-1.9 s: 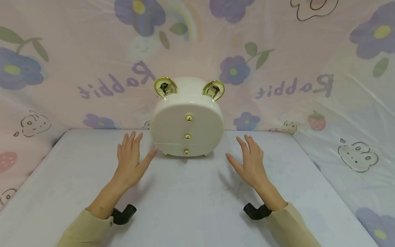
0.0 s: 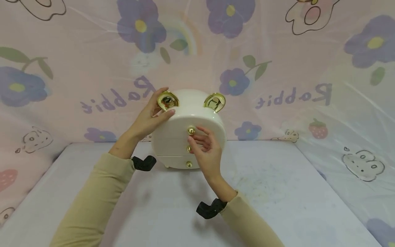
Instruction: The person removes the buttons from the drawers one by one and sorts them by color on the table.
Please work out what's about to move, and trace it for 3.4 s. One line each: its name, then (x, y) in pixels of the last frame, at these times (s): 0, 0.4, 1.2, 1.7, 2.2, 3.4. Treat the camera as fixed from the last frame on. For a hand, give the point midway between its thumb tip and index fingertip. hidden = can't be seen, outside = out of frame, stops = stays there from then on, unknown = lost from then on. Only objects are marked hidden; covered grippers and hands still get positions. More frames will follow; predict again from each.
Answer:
cream drawer with gold knob: (189, 132) (191, 132) (191, 135) (192, 140) (193, 146) (192, 151)
right hand: (194, 133) (193, 133) (194, 137) (197, 148) (197, 160) (223, 146)

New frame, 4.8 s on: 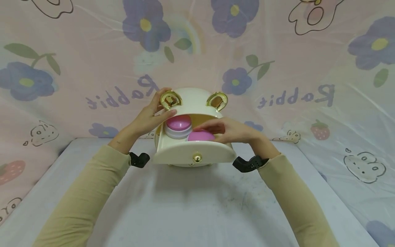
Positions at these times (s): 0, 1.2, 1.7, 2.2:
pink push button with white base: (201, 137) (201, 134) (205, 128) (214, 125)
right hand: (204, 136) (204, 134) (210, 125) (220, 119)

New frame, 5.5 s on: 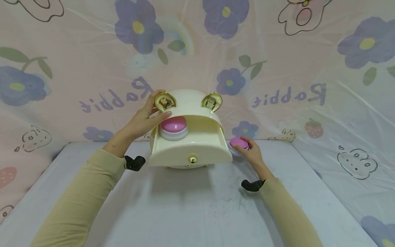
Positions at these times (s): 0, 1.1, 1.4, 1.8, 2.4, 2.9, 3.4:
right hand: (241, 142) (237, 146) (237, 146) (239, 142) (242, 122) (232, 110) (210, 115)

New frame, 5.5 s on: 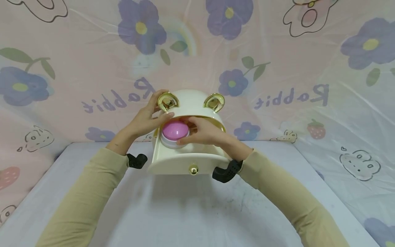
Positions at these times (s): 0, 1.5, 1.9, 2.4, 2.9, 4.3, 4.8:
pink push button with white base: (175, 134) (176, 136) (179, 137) (184, 139) (192, 133) (235, 136) (245, 137)
right hand: (178, 132) (180, 134) (183, 135) (188, 137) (198, 130) (242, 134) (253, 136)

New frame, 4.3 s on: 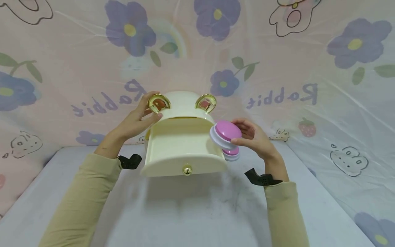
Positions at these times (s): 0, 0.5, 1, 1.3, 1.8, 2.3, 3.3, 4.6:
pink push button with white base: (226, 135) (237, 136) (243, 138) (247, 139) (252, 140) (253, 142) (251, 150) (246, 149)
right hand: (233, 133) (244, 135) (250, 137) (254, 138) (260, 140) (260, 141) (258, 150) (247, 128)

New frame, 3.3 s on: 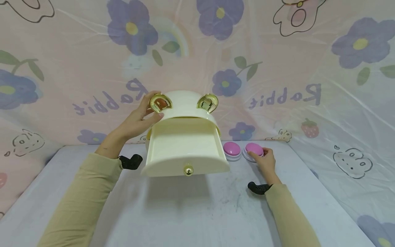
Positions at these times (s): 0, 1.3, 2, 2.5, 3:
right hand: (259, 151) (249, 129) (241, 124) (233, 133) (222, 154)

